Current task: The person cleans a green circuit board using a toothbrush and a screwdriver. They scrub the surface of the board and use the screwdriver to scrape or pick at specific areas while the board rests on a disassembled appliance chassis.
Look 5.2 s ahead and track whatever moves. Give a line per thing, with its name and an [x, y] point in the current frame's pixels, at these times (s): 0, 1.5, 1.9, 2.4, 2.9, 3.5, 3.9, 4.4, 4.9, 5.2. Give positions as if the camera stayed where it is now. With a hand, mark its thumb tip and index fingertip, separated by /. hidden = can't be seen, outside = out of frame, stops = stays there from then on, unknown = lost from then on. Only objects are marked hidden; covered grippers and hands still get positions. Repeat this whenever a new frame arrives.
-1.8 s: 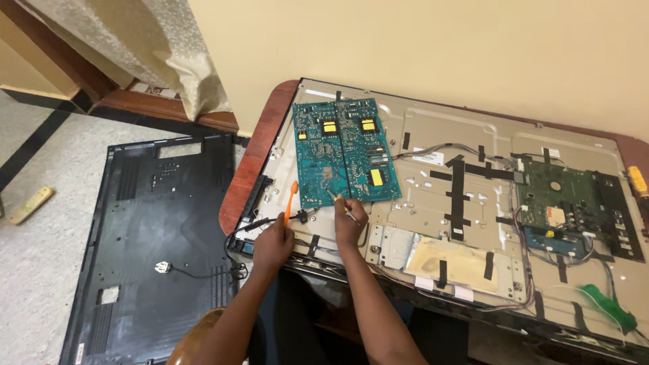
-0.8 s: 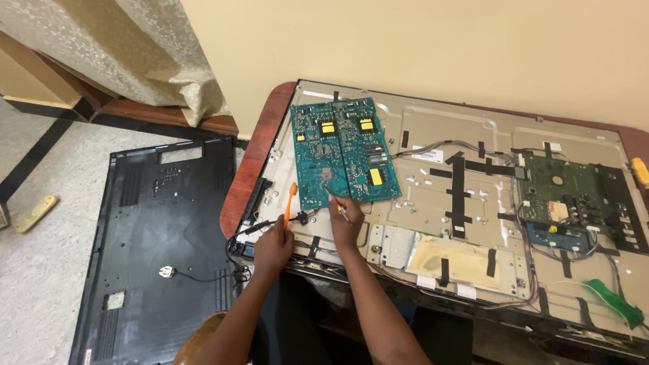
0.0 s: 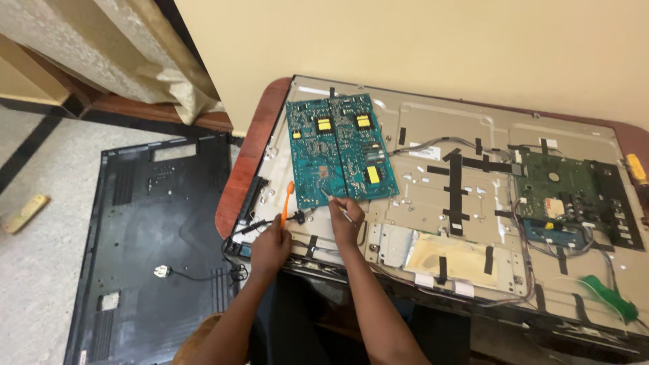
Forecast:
orange toothbrush: [286, 205] [316, 198] [320, 195] [314, 197] [317, 201] [314, 194] [302, 197] [295, 204] stops
left hand: [286, 233]/[278, 215] [315, 225]/[311, 208] [317, 229]/[310, 202] [312, 231]/[305, 203] [312, 224]/[307, 203] [312, 218]/[311, 203] [305, 230]/[292, 201] [294, 234]/[284, 210] stops

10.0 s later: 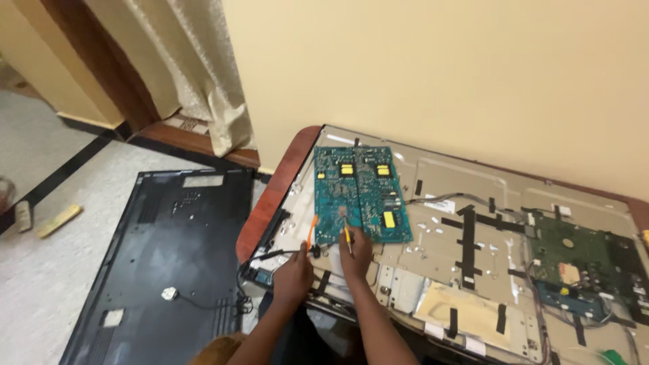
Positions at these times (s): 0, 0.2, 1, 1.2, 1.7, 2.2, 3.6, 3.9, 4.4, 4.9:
orange toothbrush: [310, 234] [314, 226] [328, 220] [323, 222] [314, 217] [332, 218] [339, 217] [331, 219] [326, 226] [327, 223]
small yellow screwdriver: [347, 235] [346, 235] [349, 233] [347, 234] [347, 227] [350, 226] stops
left hand: [308, 263]/[302, 244] [312, 253]/[305, 238] [320, 246]/[321, 236] [313, 243]/[312, 233] [311, 243]/[308, 234] [324, 235]/[322, 231] [342, 243]/[339, 236] [334, 243]/[330, 234] [329, 241]/[328, 241] [329, 243]/[327, 244]
right hand: [341, 233]/[346, 228] [340, 232]/[345, 226] [343, 229]/[347, 226] [343, 229]/[345, 225] [344, 233]/[347, 222] [351, 230]/[352, 223] [357, 229]/[356, 221] stops

